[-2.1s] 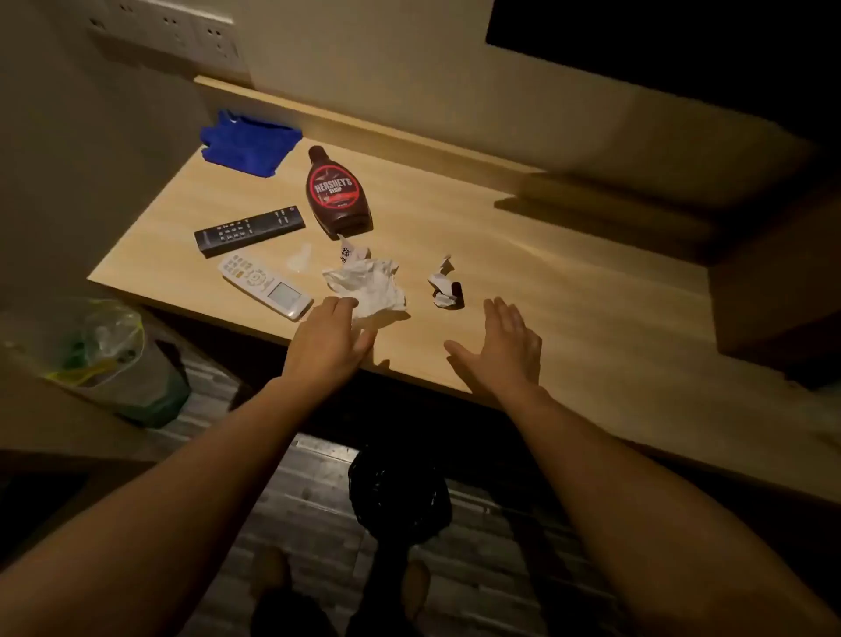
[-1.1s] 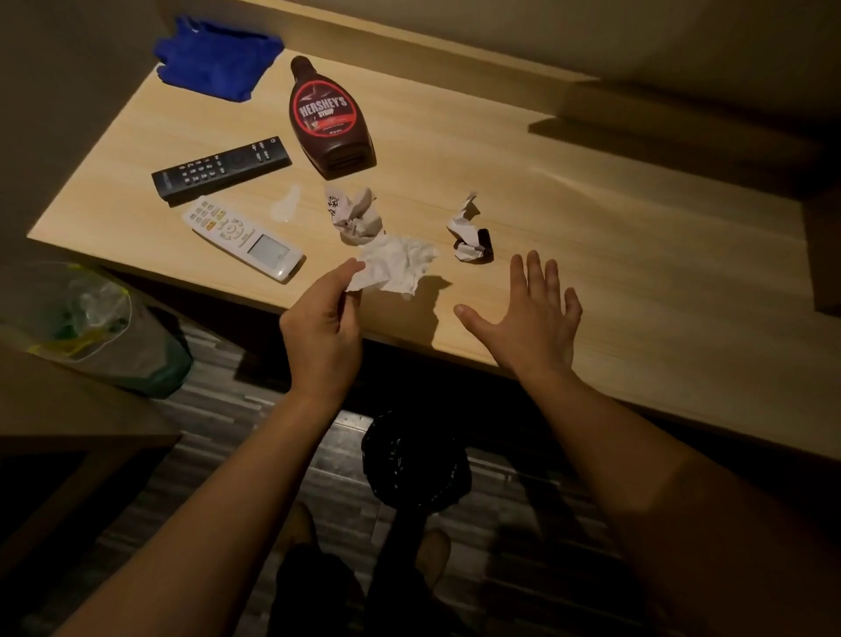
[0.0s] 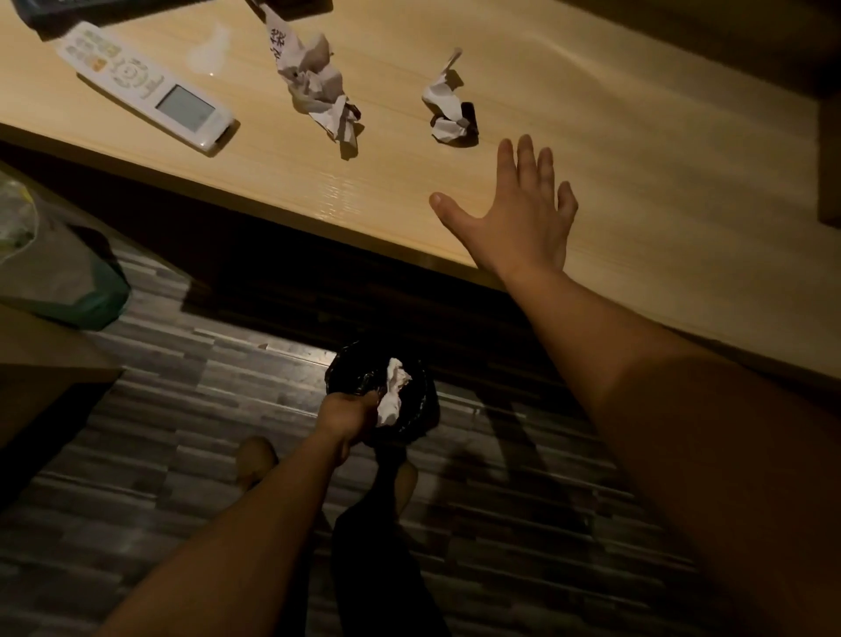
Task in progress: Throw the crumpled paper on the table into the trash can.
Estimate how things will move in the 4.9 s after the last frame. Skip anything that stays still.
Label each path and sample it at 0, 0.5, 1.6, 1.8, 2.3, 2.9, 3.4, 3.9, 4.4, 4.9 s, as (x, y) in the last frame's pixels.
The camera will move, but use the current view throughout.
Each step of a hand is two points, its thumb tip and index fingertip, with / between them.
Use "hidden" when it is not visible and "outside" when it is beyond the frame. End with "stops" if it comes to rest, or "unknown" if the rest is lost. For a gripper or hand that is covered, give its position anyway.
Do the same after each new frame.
crumpled white tissue: (392, 391) (356, 367) hidden hidden hidden hidden hidden hidden hidden hidden
crumpled paper with black print: (310, 76) (310, 76) (373, 328) (379, 373) (381, 394) (381, 360) (381, 360) hidden hidden hidden
small crumpled black-and-white paper: (449, 105) (449, 105) (449, 105) (449, 105) (449, 105) (449, 105) (439, 112) (363, 365) (364, 389) hidden
left hand: (375, 398)/(378, 408) (330, 105)/(303, 100) (389, 333)/(376, 327) (390, 377)/(379, 375) (375, 392)/(359, 382) (470, 93)/(432, 40) (442, 115)/(437, 112) (376, 366)/(367, 346) (383, 401)/(367, 394) (334, 340)/(309, 320)

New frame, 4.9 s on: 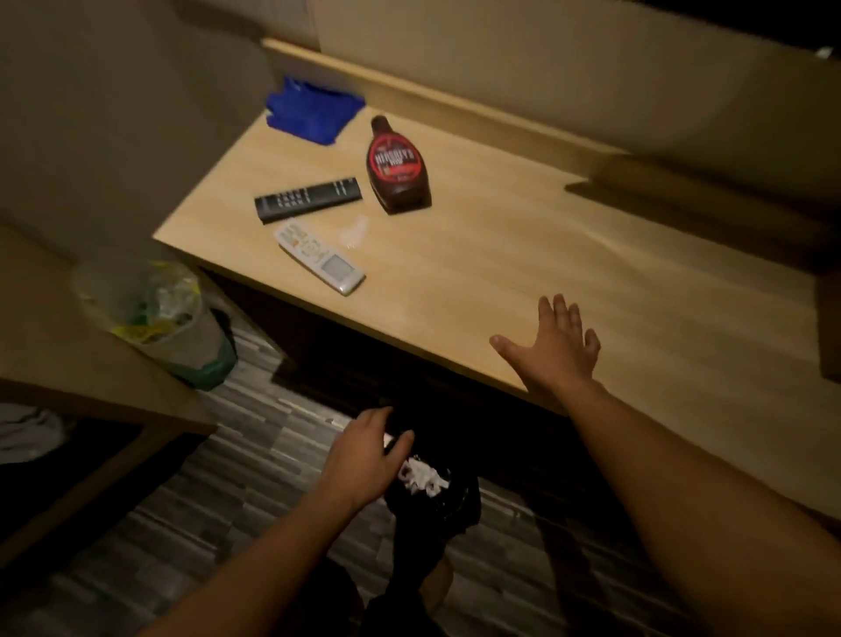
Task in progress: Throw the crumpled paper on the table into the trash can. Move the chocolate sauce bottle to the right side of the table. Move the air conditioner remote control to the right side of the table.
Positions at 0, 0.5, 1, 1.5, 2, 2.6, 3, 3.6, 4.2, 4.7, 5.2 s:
Hershey's chocolate syrup bottle: (396, 165) (396, 165) (396, 165) (396, 165) (401, 173) (448, 156) (581, 175) (650, 194) stops
left hand: (410, 430)/(391, 410) (415, 224)/(378, 186) (382, 150)/(361, 131) (379, 153)/(356, 163) (395, 173)/(373, 181) (434, 163)/(426, 147) (562, 182)/(565, 162) (624, 193)/(639, 176) (582, 194)/(581, 167) (368, 252)/(361, 230) (301, 265)/(324, 226)
right hand: (496, 336)/(546, 298) (468, 261)/(512, 193) (429, 157)/(463, 110) (399, 131)/(427, 126) (392, 151)/(417, 162) (461, 145)/(476, 153) (597, 167)/(614, 169) (651, 202)/(677, 197) (596, 221)/(634, 226) (423, 296)/(478, 245) (421, 310)/(476, 262)

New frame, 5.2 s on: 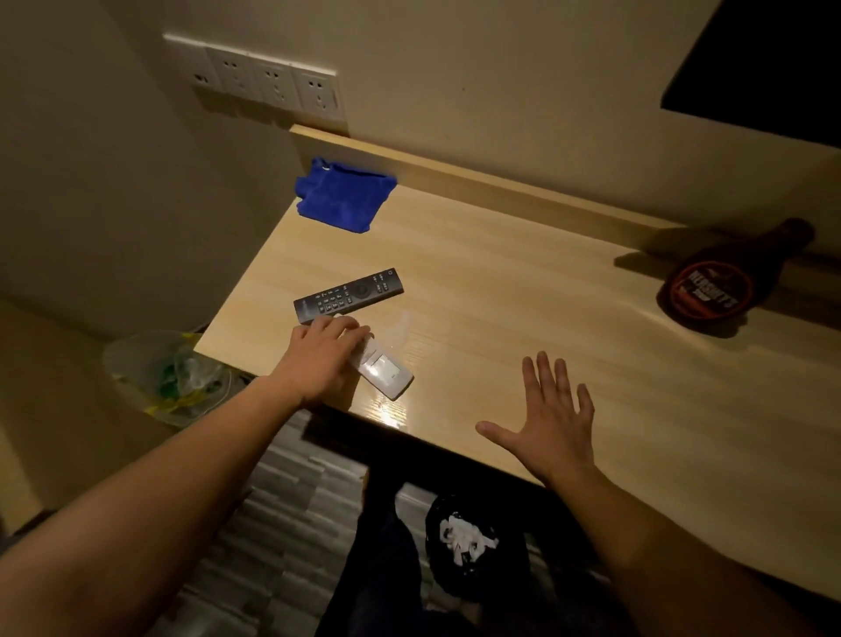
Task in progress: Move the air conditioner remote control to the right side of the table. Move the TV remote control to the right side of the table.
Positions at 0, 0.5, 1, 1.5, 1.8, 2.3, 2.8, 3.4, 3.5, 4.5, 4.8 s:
white air conditioner remote: (373, 361) (375, 369) (526, 364) (655, 365) (683, 366) (691, 375) stops
black TV remote: (348, 296) (348, 296) (348, 296) (348, 296) (348, 296) (348, 296) (348, 296) (351, 298) (352, 296) (618, 352) (639, 353)
left hand: (346, 372)/(367, 327) (360, 383)/(356, 350) (530, 393)/(498, 386) (672, 388)/(632, 382) (706, 397)/(660, 379) (689, 378)/(648, 378) (431, 316)/(413, 319) (331, 321)/(318, 294) (333, 322)/(318, 297) (630, 389)/(601, 384) (653, 388)/(615, 375)
right hand: (480, 421)/(531, 357) (480, 420)/(533, 357) (623, 436)/(685, 393) (688, 451)/(760, 420) (690, 451)/(759, 420) (690, 451)/(758, 419) (540, 386)/(586, 338) (467, 356)/(517, 318) (467, 356)/(517, 318) (660, 438)/(734, 422) (663, 438)/(730, 422)

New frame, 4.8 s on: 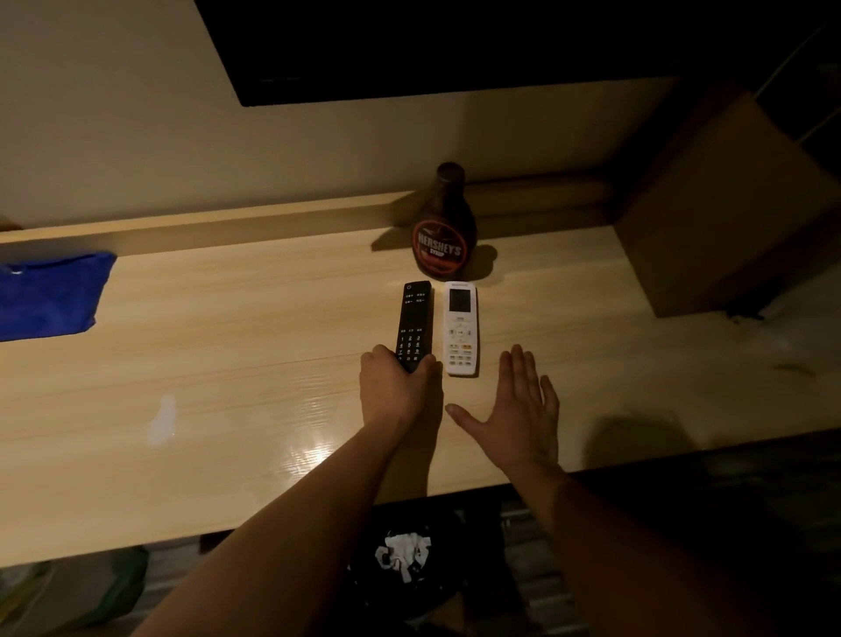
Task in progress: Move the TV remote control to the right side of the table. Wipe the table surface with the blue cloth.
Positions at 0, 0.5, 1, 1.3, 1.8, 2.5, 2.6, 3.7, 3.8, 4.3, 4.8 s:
blue cloth: (50, 297) (50, 297) (50, 297) (50, 297) (61, 296) (50, 329) (43, 345) outside outside (79, 292) (115, 288)
left hand: (432, 356)/(401, 358) (434, 358)/(396, 359) (238, 384)/(225, 376) (83, 367)/(71, 352) (67, 289)/(55, 266) (74, 314)/(58, 285) (68, 332)/(51, 301) (1, 494)/outside (1, 498)/outside (70, 268)/(84, 273) (32, 370)/(13, 340)
right hand: (452, 400)/(509, 352) (450, 401)/(510, 353) (307, 376)/(352, 309) (181, 346)/(233, 289) (167, 330)/(220, 276) (163, 326)/(219, 276) (162, 327)/(217, 276) (157, 335)/(213, 281) (158, 335)/(214, 280) (164, 329)/(217, 278) (163, 328)/(214, 278)

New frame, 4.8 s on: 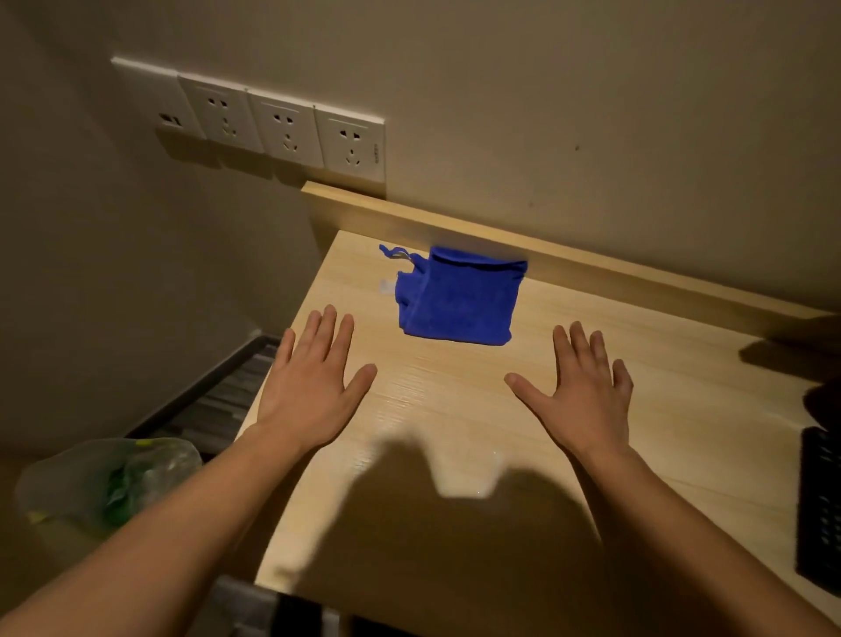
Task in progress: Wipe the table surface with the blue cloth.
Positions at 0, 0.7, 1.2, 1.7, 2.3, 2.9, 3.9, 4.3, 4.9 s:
blue cloth: (459, 297) (453, 293) (453, 327) (435, 408) (415, 497) (419, 564) (518, 306) (510, 364) (503, 508)
left hand: (369, 361)/(346, 314) (368, 357)/(344, 310) (363, 357)/(344, 312) (359, 358)/(344, 314) (358, 359)/(343, 315) (362, 362)/(349, 320) (413, 402)/(392, 350) stops
right hand: (515, 370)/(561, 325) (415, 306)/(428, 266) (399, 360)/(416, 300) (374, 455)/(394, 378) (346, 562)/(365, 469) (383, 610)/(381, 564) (477, 322)/(487, 284) (469, 385)/(473, 337) (462, 556)/(458, 480)

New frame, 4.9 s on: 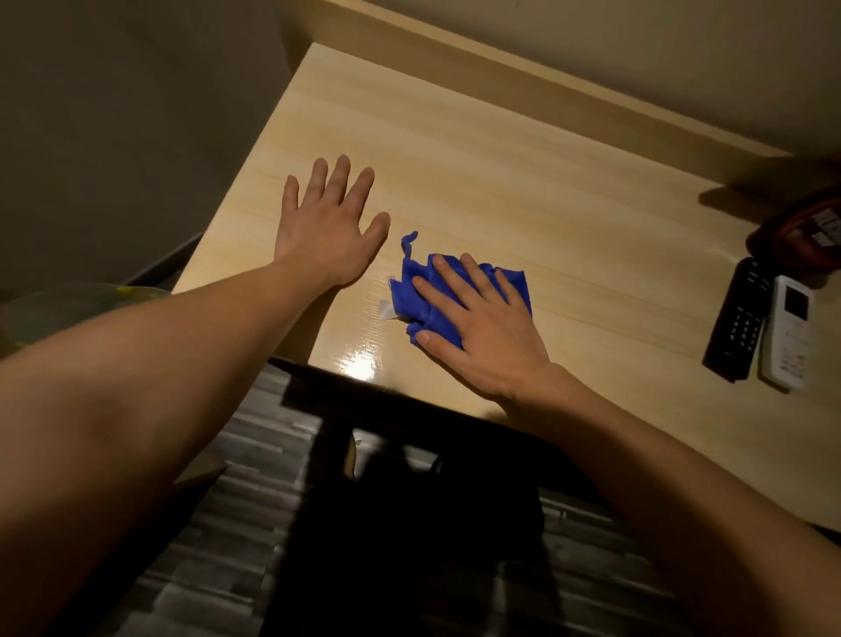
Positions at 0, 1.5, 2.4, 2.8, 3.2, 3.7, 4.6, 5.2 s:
blue cloth: (460, 299) (561, 144) (558, 254) (551, 330) (552, 390) (672, 289) (682, 206) (663, 274)
left hand: (383, 209)/(364, 166) (460, 245)/(439, 198) (461, 248)/(439, 202) (461, 249)/(439, 204) (462, 248)/(439, 203) (565, 288)/(553, 239) stops
right hand: (419, 325)/(421, 273) (525, 163)/(543, 120) (525, 267)/(530, 226) (521, 348)/(528, 300) (525, 406)/(523, 367) (690, 264)/(665, 261) (638, 198)/(673, 181) (621, 275)/(654, 249)

